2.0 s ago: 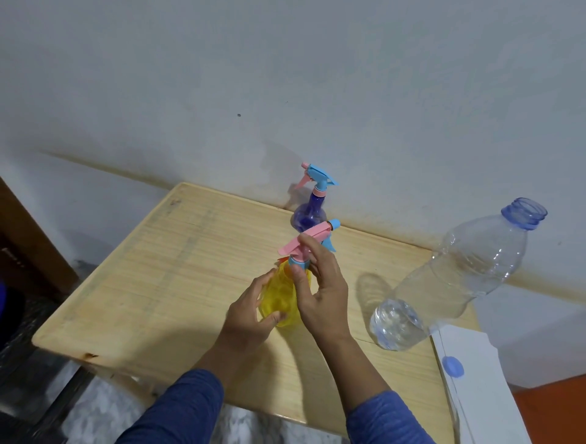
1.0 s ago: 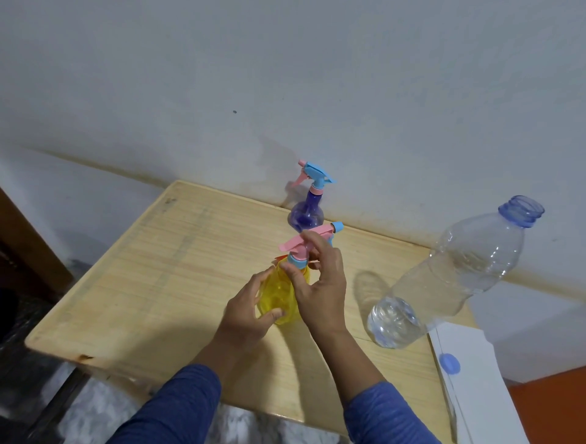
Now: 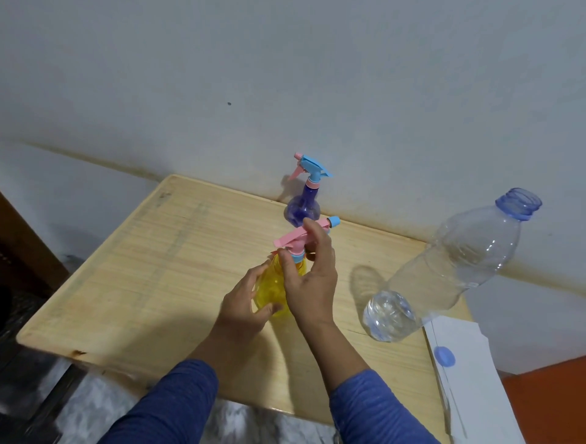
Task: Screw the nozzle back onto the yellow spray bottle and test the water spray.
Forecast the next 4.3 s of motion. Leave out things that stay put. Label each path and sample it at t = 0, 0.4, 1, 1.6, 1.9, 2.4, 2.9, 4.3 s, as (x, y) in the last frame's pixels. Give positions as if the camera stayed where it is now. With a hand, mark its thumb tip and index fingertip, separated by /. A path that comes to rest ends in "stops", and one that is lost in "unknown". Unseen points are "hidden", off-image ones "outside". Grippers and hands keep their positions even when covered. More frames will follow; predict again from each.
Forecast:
yellow spray bottle: (273, 287) (273, 287) (271, 285) (284, 299) (315, 318) (322, 325) (297, 319) (242, 183)
pink spray nozzle with blue trigger: (300, 235) (302, 236) (301, 232) (295, 206) (274, 235) (282, 243) (285, 235) (247, 135)
left hand: (280, 307)/(273, 264) (279, 306)/(271, 264) (282, 306)/(270, 262) (199, 304)/(182, 299) (195, 313)/(180, 300) (194, 313)/(179, 299) (204, 308)/(183, 297) (251, 202)/(238, 177)
right hand: (282, 251)/(301, 217) (275, 251)/(326, 211) (285, 252)/(319, 207) (274, 243)/(271, 219) (268, 262)/(262, 262) (273, 263)/(271, 269) (272, 255)/(262, 240) (243, 182)/(257, 153)

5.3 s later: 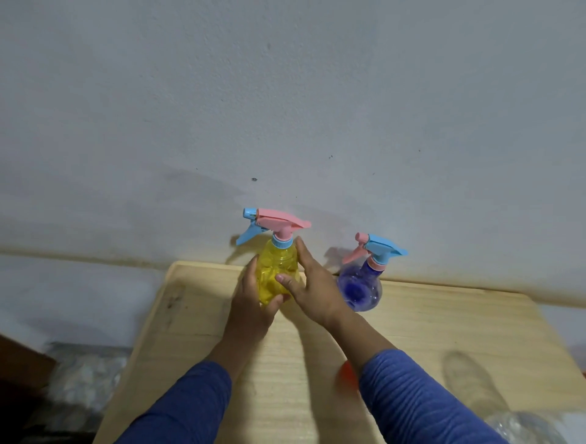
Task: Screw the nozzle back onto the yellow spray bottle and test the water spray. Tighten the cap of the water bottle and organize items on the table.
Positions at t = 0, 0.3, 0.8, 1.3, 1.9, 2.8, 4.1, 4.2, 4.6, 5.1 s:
clear plastic water bottle: (526, 428) (526, 428) (526, 428) (526, 428) (526, 428) outside outside outside outside outside
left hand: (284, 298)/(259, 256) (285, 304)/(245, 265) (312, 337)/(280, 323) outside/(454, 426) outside outside outside outside outside outside
right hand: (277, 275)/(296, 234) (302, 293)/(308, 274) (385, 335)/(389, 328) outside/(570, 423) outside outside/(585, 427) outside outside outside outside

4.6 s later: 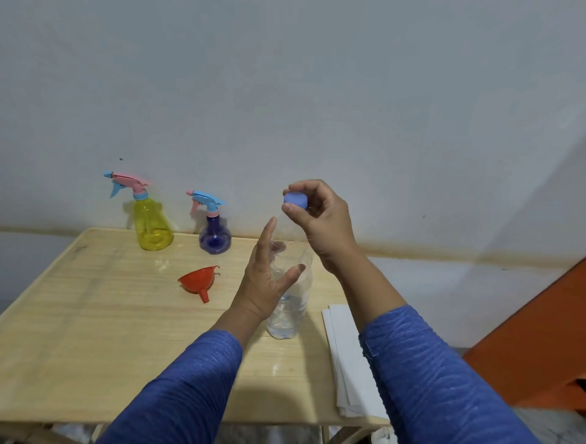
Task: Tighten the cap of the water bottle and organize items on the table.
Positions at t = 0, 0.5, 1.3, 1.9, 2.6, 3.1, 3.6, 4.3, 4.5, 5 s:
clear plastic water bottle: (292, 265) (290, 268) (285, 264) (288, 257) (291, 222) (300, 194) (298, 189) (294, 192) stops
blue bottle cap: (295, 200) (295, 204) (294, 203) (297, 200) (297, 162) (308, 147) (306, 145) (302, 143) stops
red plastic funnel: (199, 281) (199, 281) (199, 281) (199, 281) (222, 254) (256, 235) (254, 243) stops
left hand: (302, 263)/(270, 217) (305, 263)/(271, 218) (306, 268)/(273, 217) (226, 283)/(221, 260) (217, 258)/(207, 237) (266, 238)/(246, 227) (262, 249)/(242, 234) (245, 264)/(237, 257) (238, 263)/(237, 258) (303, 298)/(307, 289)
right hand: (284, 207)/(288, 190) (281, 206)/(299, 195) (280, 207)/(303, 186) (265, 280)/(318, 234) (273, 238)/(318, 202) (285, 208)/(325, 182) (283, 204)/(308, 186) (294, 262)/(305, 265) (300, 275)/(308, 276) (346, 319)/(352, 326)

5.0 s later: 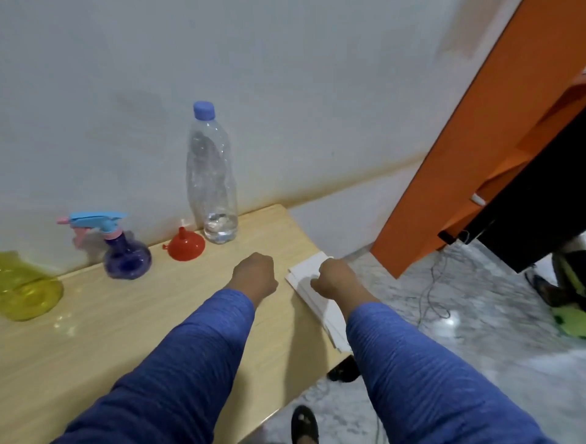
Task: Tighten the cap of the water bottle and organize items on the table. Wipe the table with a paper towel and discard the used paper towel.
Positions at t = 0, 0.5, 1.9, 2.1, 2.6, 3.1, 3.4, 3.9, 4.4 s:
white paper towel: (316, 284) (332, 292) (267, 238) (254, 237) (226, 250) (218, 267) (201, 271) (109, 308) outside
left hand: (269, 277)/(266, 266) (316, 304)/(323, 291) (251, 228)/(254, 207) (236, 219)/(237, 220) (211, 276)/(208, 273) (213, 278)/(194, 261) (198, 280)/(178, 264) (101, 323)/(82, 302) outside
right hand: (316, 276)/(323, 280) (326, 319)/(335, 316) (271, 213)/(262, 217) (264, 207)/(257, 212) (247, 249)/(241, 251) (228, 269)/(226, 247) (212, 274)/(211, 253) (122, 313)/(125, 287) outside

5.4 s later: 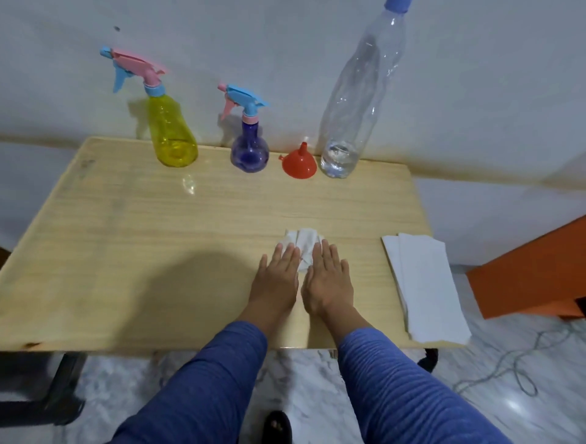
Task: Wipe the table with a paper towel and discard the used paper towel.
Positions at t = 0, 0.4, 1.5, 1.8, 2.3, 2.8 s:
white paper towel: (303, 247) (290, 262) (190, 303) (282, 314) (475, 308) (569, 341)
left hand: (291, 274)/(293, 247) (262, 308)/(269, 283) (166, 350)/(179, 329) (265, 333)/(277, 308) (468, 293)/(459, 293) (561, 326)/(553, 324)
right hand: (312, 268)/(320, 241) (299, 283)/(307, 256) (195, 335)/(204, 300) (303, 340)/(303, 307) (495, 308)/(495, 305) (585, 343)/(583, 346)

